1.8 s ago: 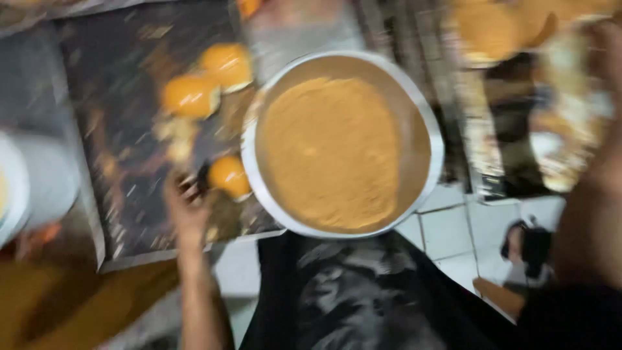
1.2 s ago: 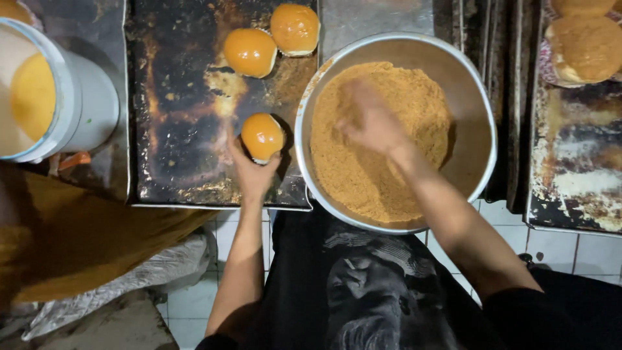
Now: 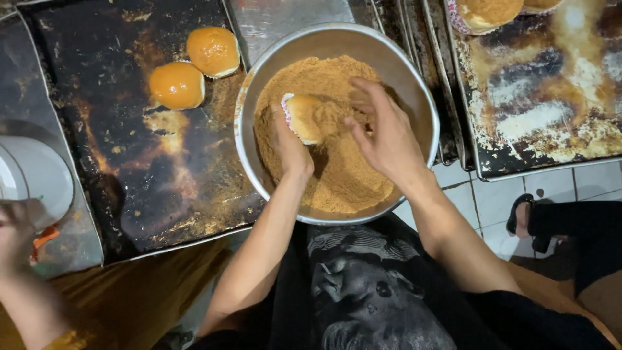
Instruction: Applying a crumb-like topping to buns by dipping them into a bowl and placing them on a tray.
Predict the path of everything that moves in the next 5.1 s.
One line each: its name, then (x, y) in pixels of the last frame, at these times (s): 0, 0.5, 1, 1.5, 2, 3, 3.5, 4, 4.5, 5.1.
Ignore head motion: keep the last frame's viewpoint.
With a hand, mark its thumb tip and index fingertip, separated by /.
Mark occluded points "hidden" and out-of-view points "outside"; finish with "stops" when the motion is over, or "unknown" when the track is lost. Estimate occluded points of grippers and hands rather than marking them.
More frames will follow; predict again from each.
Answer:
round bun in paper liner: (306, 119) (318, 118) (321, 134) (316, 143) (326, 131) outside outside hidden hidden hidden
round bun in paper liner: (177, 86) (177, 86) (177, 86) (177, 86) (177, 86) (177, 86) (177, 86) (177, 86) (181, 81) (206, 120)
left hand: (275, 109)/(288, 106) (288, 97)/(308, 102) (290, 112)/(315, 116) (302, 113)/(325, 122) (335, 134)/(325, 100) (340, 161)/(342, 147) (298, 163)/(303, 150) (218, 150)/(210, 140) (211, 97)/(144, 86) (177, 143)/(168, 97)
right hand: (346, 127)/(347, 93) (345, 159)/(335, 140) (370, 145)/(367, 134) (362, 159)/(342, 138) (384, 152)/(382, 132) outside outside (475, 82)/(482, 52) (286, 141)/(293, 101) (249, 176)/(255, 154)

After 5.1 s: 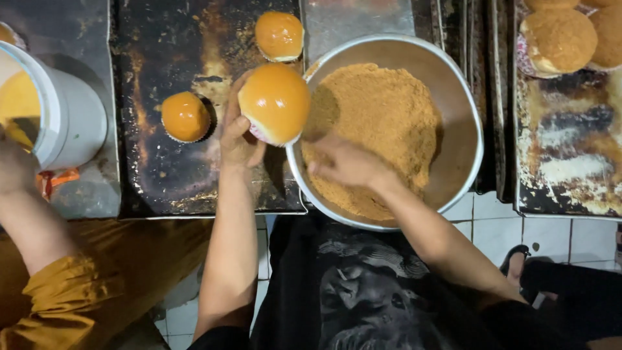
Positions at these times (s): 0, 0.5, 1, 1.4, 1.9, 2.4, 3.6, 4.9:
round bun in paper liner: (274, 102) (331, 127) (352, 123) (351, 122) (358, 129) (358, 129) (577, 112) hidden
round bun in paper liner: (185, 116) (185, 116) (185, 116) (185, 116) (185, 116) (185, 116) (185, 116) (193, 133)
left hand: (246, 118)/(244, 73) (299, 109)/(314, 106) (332, 111)/(330, 109) (328, 102)/(347, 103) (335, 103)/(356, 109) (349, 102)/(369, 108) (407, 150)/(405, 128) (217, 139)/(160, 145)
right hand: (293, 166)/(298, 147) (359, 212)/(362, 178) (408, 131)/(406, 111) (385, 178)/(384, 152) (398, 173)/(403, 151) (410, 139)/(402, 126) (550, 129)/(621, 106) (367, 121)/(376, 92)

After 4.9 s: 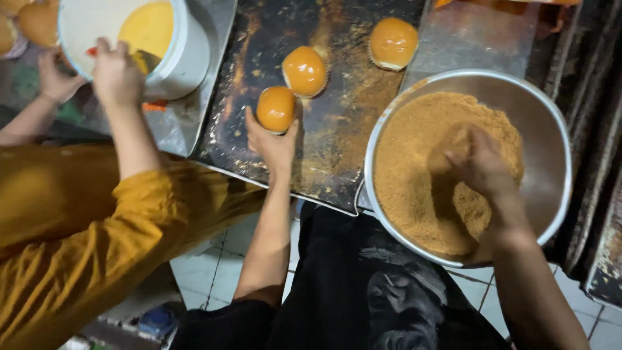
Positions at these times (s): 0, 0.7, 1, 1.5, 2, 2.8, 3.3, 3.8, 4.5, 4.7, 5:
round bun in paper liner: (276, 108) (374, 120) (422, 141) (434, 145) (450, 159) (429, 155) (471, 177) (560, 191) outside stops
left hand: (296, 121)/(246, 108) (346, 115)/(367, 101) (403, 115)/(420, 116) (434, 120)/(437, 126) (458, 129)/(469, 138) (430, 132)/(440, 142) (471, 195)/(506, 161) (530, 149)/(543, 160) (329, 114)/(312, 89) (291, 125)/(272, 115) (340, 136)/(299, 96)
right hand: (449, 153)/(465, 129) (402, 209)/(420, 177) (462, 226)/(451, 199) (475, 188)/(488, 169) (499, 186)/(502, 167) (484, 192)/(480, 183) (542, 206)/(554, 191) (546, 213)/outside outside (585, 184)/(598, 168) (432, 161)/(447, 136)

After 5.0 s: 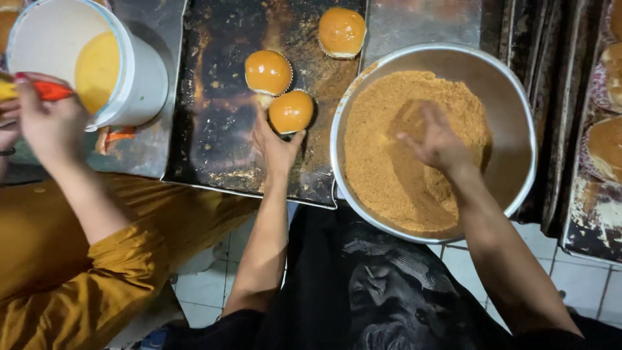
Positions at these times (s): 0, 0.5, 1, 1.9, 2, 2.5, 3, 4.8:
round bun in paper liner: (291, 112) (290, 112) (320, 112) (397, 132) (406, 139) (401, 143) (413, 139) hidden
left hand: (305, 134)/(256, 102) (290, 128)/(267, 112) (297, 93)/(317, 88) (383, 113)/(394, 119) (397, 115)/(409, 124) (393, 128)/(409, 134) (415, 113)/(420, 112) (299, 135)/(246, 101)
right hand: (396, 145)/(408, 116) (420, 137)/(430, 120) (394, 182)/(391, 163) (427, 186)/(423, 168) (438, 165)/(431, 149) (475, 153)/(473, 146) (501, 159)/(506, 139) unknown

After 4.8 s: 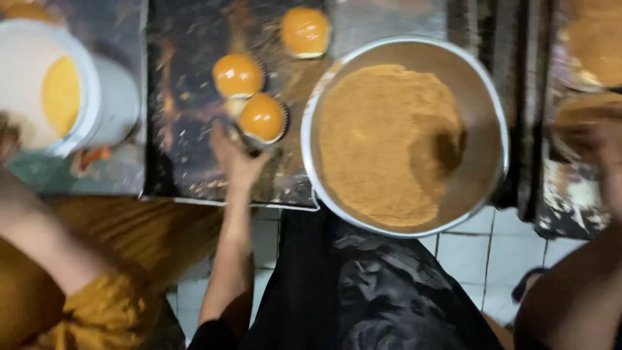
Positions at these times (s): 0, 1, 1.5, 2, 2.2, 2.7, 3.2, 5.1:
round bun in paper liner: (262, 118) (281, 116) (372, 139) (374, 135) (371, 129) (378, 138) (386, 146) hidden
left hand: (274, 145)/(216, 116) (250, 125)/(257, 93) (340, 110)/(367, 118) (348, 114)/(362, 115) (353, 108)/(367, 112) (363, 111)/(383, 121) (384, 113)/(401, 123) (261, 143)/(209, 122)

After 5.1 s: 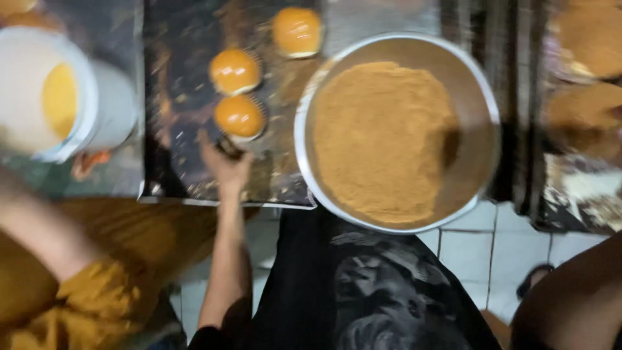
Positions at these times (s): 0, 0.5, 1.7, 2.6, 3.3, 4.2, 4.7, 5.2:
round bun in paper liner: (239, 117) (241, 112) (364, 119) (357, 132) (372, 130) outside (583, 186) (583, 186)
left hand: (258, 146)/(206, 126) (266, 127)/(210, 115) (349, 101)/(356, 118) (339, 109)/(357, 117) (373, 115)/(375, 96) (403, 147)/(405, 120) (264, 110)/(231, 85) (302, 113)/(264, 81)
right hand: (556, 134)/(549, 122) (320, 157)/(321, 123) (406, 139)/(409, 114) (396, 176)/(404, 158) (449, 143)/(453, 126) (589, 203)/outside (612, 178)/(613, 174) (345, 116)/(366, 77)

